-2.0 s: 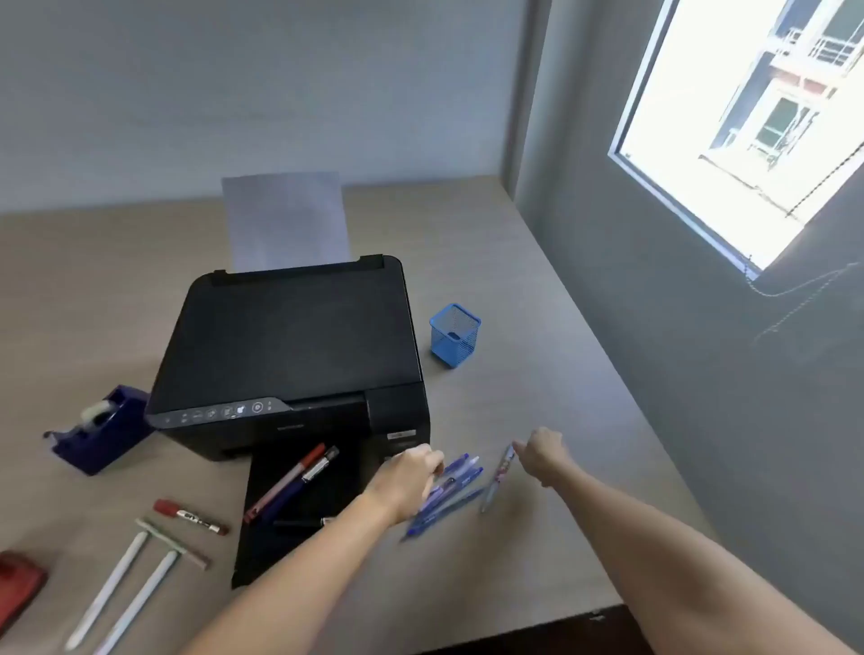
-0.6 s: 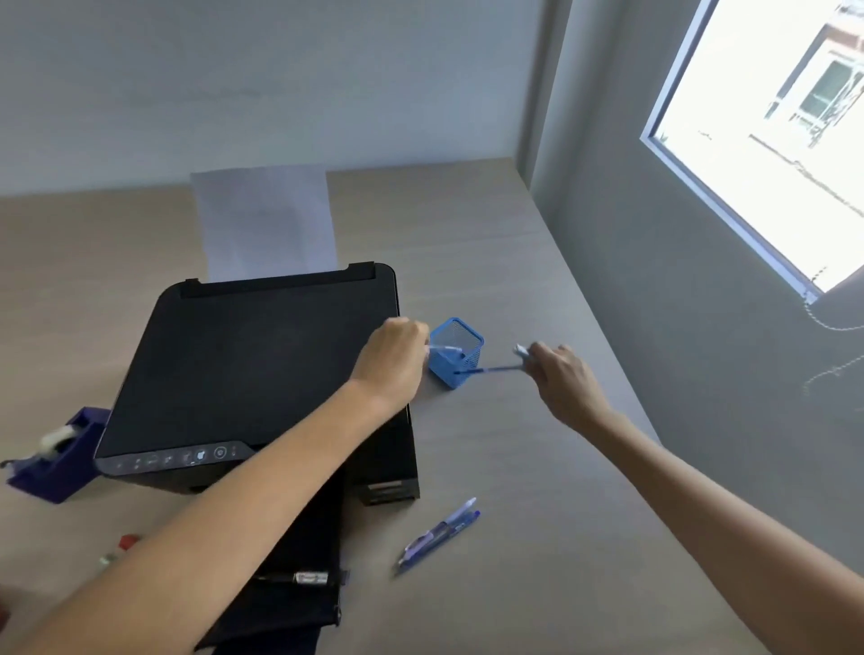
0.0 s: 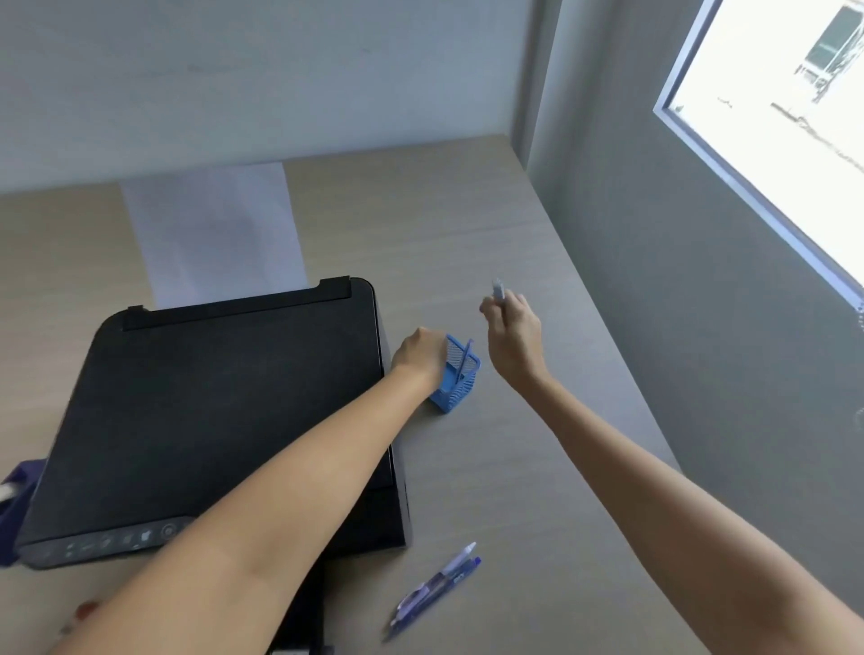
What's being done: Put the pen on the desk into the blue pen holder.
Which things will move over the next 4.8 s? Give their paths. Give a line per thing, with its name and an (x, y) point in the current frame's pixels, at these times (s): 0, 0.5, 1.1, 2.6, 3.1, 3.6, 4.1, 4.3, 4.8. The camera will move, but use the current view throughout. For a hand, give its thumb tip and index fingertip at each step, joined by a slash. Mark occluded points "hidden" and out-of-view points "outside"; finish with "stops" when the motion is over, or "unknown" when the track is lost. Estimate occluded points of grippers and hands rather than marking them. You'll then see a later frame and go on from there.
light blue patterned pen: (498, 294) (477, 356) (464, 362) (464, 362) (464, 362) (464, 362) (464, 362) (464, 362) hidden
red and blue marker pair: (238, 598) (238, 598) (238, 598) (238, 598) (241, 590) (254, 581) (230, 594) (340, 416) (441, 366)
black marker: outside outside outside outside outside (293, 651) (488, 458) (488, 398) (467, 373)
left hand: (421, 365)/(429, 361) (442, 418)/(443, 403) (384, 630)/(394, 607) (350, 421)/(362, 399) (226, 595)/(220, 578) (251, 607)/(241, 567) (211, 620)/(193, 632) (336, 434)/(336, 416) (429, 368)/(423, 364)
right hand: (493, 303)/(486, 320) (471, 349)/(474, 346) (456, 570)/(457, 561) (489, 416)/(482, 400) outside/(300, 650) (316, 654)/(318, 633) (517, 477)/(506, 475) (515, 405)/(516, 403) (473, 375)/(476, 376)

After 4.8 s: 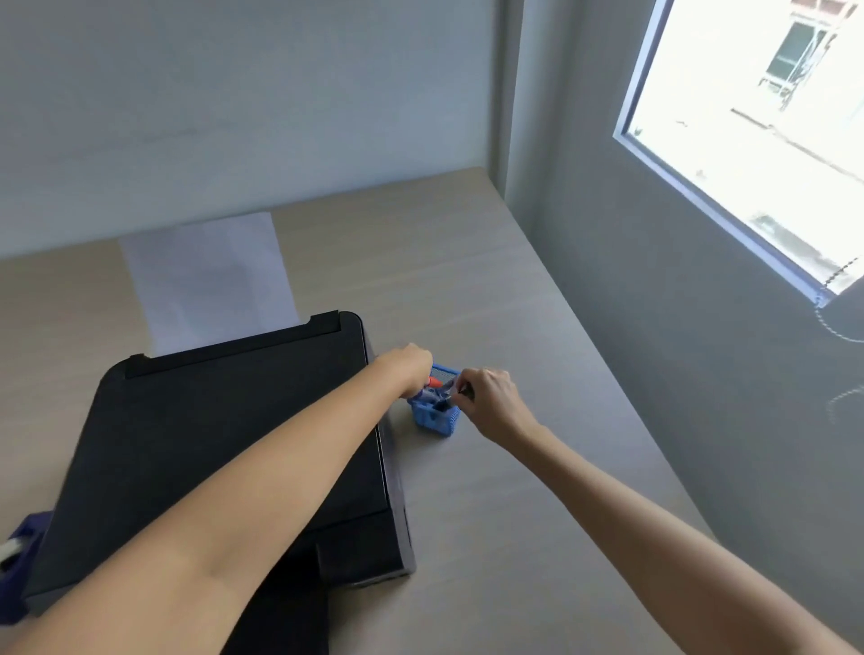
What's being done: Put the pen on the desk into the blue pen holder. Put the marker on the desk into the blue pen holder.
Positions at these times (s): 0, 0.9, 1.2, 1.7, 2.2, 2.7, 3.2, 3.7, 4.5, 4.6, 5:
pair of white pens: outside outside outside outside outside outside (87, 522) (413, 389) (413, 380) stops
red marker and green pen bunch: outside outside outside outside outside outside (157, 473) (459, 363) (442, 376) stops
left hand: (418, 390)/(413, 388) (346, 372)/(348, 336) (26, 545)/(38, 534) outside outside outside (14, 568)/(57, 497) (385, 383)/(389, 399) (416, 368)/(411, 356) (420, 361)/(418, 378) (402, 356)/(437, 370)
right hand: (460, 394)/(464, 395) (428, 371)/(409, 346) (172, 457)/(146, 440) outside outside/(126, 634) outside (145, 465)/(141, 487) (455, 356)/(455, 359) (451, 370)/(448, 376) (458, 373)/(450, 389) (452, 359)/(439, 387)

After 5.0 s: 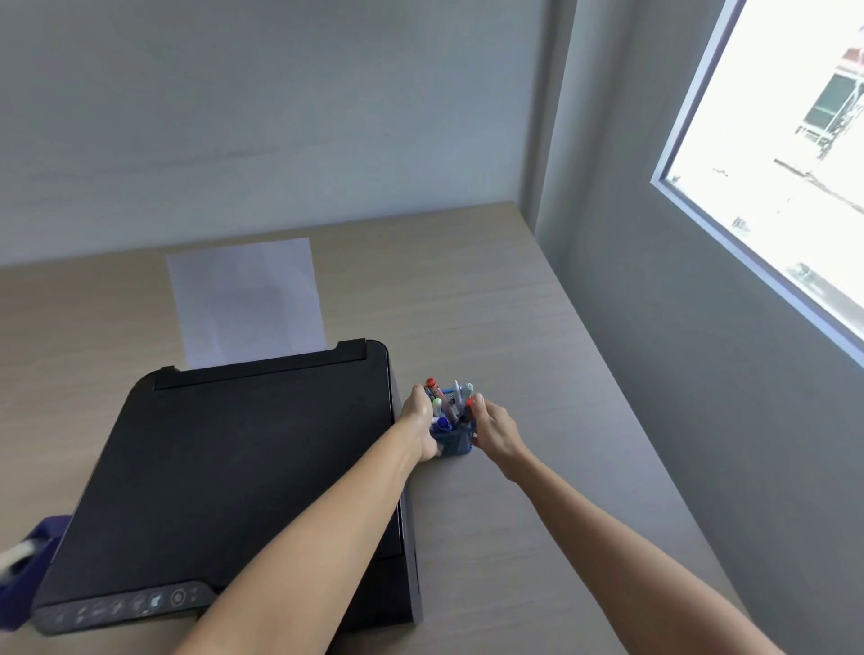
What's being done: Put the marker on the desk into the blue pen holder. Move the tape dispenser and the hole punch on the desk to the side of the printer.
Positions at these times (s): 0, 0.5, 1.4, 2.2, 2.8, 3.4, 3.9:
red hole punch: hidden hidden outside outside (60, 654) (483, 521) (462, 496)
dark blue tape dispenser: (27, 570) (27, 570) (27, 570) outside (242, 347) (562, 424) (522, 433)
left hand: (424, 387)/(458, 403) (413, 353)/(417, 376) outside outside (35, 654)/(99, 577) (494, 536)/(484, 501) (468, 516)/(461, 472)
right hand: (475, 394)/(459, 421) (484, 347)/(471, 354) outside outside (260, 372)/(289, 338) (567, 437)/(591, 432) (517, 450)/(542, 445)

